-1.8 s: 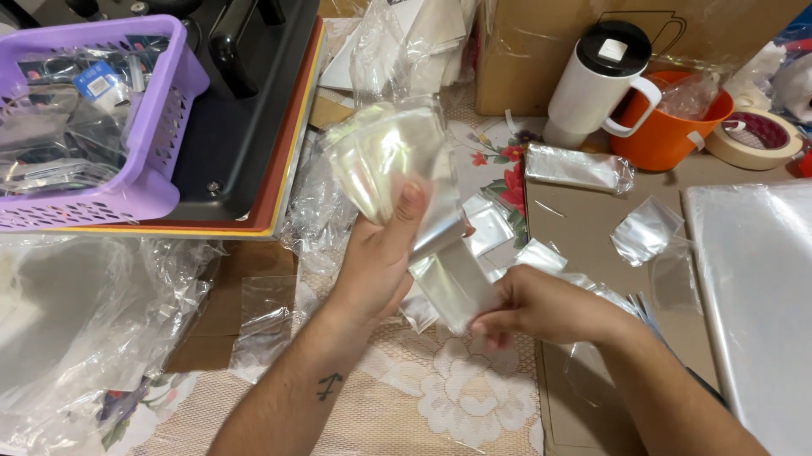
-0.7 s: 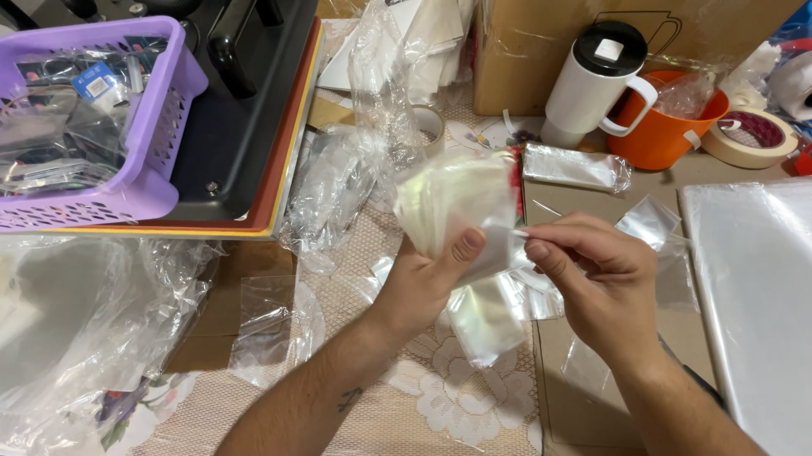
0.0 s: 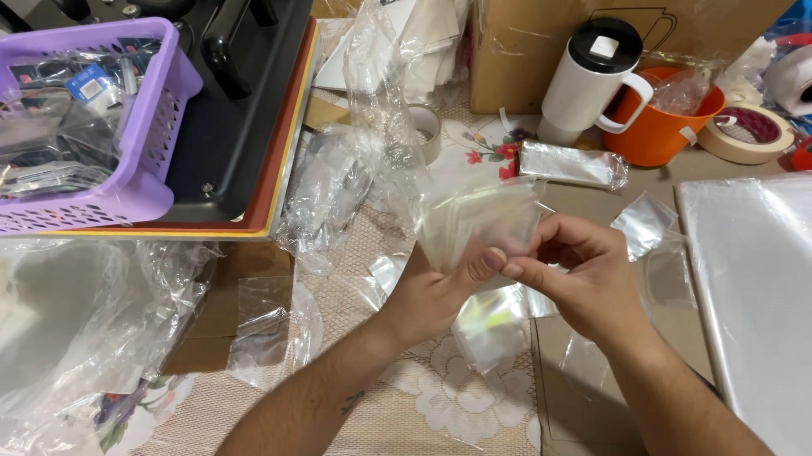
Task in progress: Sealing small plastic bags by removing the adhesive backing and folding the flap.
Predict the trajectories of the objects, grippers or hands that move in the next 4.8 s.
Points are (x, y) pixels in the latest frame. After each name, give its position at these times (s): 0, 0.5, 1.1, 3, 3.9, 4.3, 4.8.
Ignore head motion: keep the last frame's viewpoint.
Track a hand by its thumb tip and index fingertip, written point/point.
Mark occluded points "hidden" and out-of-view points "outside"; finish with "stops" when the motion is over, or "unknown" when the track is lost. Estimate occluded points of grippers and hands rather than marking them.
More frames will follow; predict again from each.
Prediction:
stack of small clear plastic bags: (480, 224) (461, 207) (430, 192) (453, 198) (429, 191) (438, 196) (461, 209)
left hand: (495, 254)/(508, 241) (485, 236)/(492, 218) (458, 227)/(464, 200) (470, 245)/(465, 211) (455, 211)/(451, 179) (456, 212)/(465, 184) (481, 233)/(494, 206)
right hand: (500, 266)/(523, 259) (517, 244)/(511, 240) (535, 339)/(520, 325) (431, 287)/(440, 278) (518, 227)/(514, 235) (523, 239)/(535, 239) (509, 230)/(512, 223)

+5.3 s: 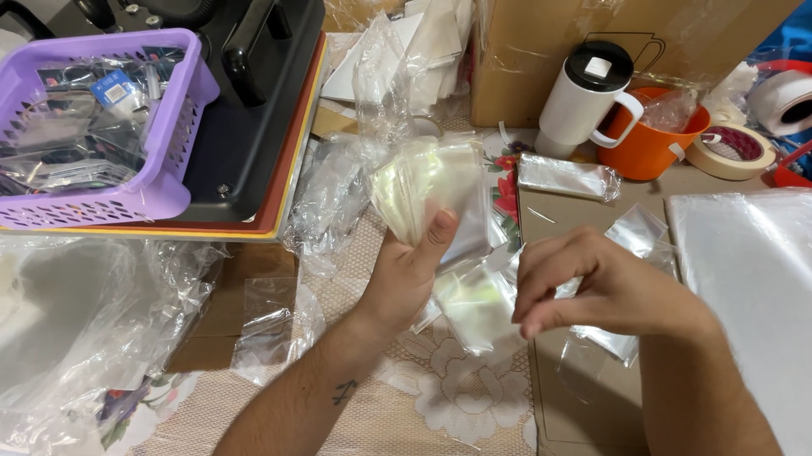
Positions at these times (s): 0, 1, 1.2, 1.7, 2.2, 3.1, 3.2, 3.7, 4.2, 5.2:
stack of small clear plastic bags: (430, 194) (426, 193) (435, 200) (447, 207) (457, 213) (444, 203) (455, 213) (434, 198) (445, 205) (425, 193)
left hand: (451, 212)/(465, 189) (449, 212)/(461, 185) (460, 220)/(467, 191) (467, 229)/(477, 199) (483, 244)/(482, 209) (469, 228)/(469, 189) (482, 240)/(478, 198) (455, 221)/(458, 188) (465, 234)/(466, 195) (451, 215)/(451, 184)
right hand: (526, 336)/(519, 325) (541, 302)/(524, 299) (541, 290)/(519, 277) (504, 239)/(507, 237) (488, 262)/(508, 246) (492, 256)/(508, 257) (488, 254)/(511, 243) (503, 228)/(498, 232) (527, 248)/(522, 250) (516, 288)/(516, 297)

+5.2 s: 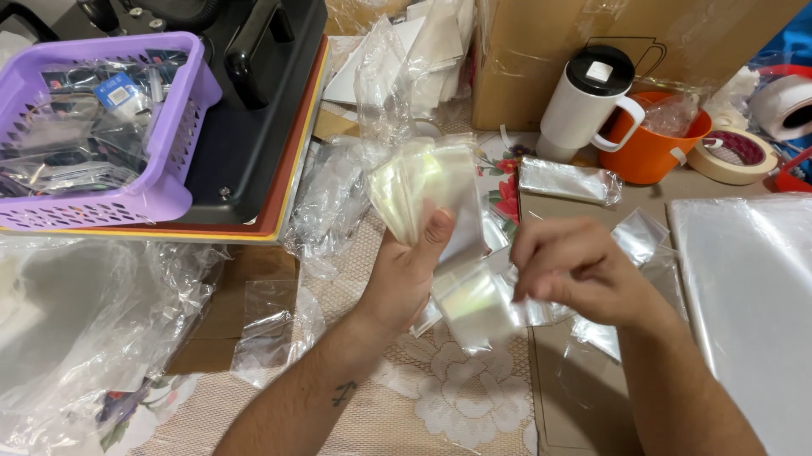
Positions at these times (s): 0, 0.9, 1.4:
stack of small clear plastic bags: (426, 194) (432, 200) (451, 216)
small clear plastic bag: hidden (470, 271) (480, 311)
left hand: (452, 216)/(452, 185) (460, 228)/(461, 198) (472, 232)/(480, 210)
right hand: (517, 289)/(517, 298) (511, 245)/(509, 246) (495, 248)/(509, 232)

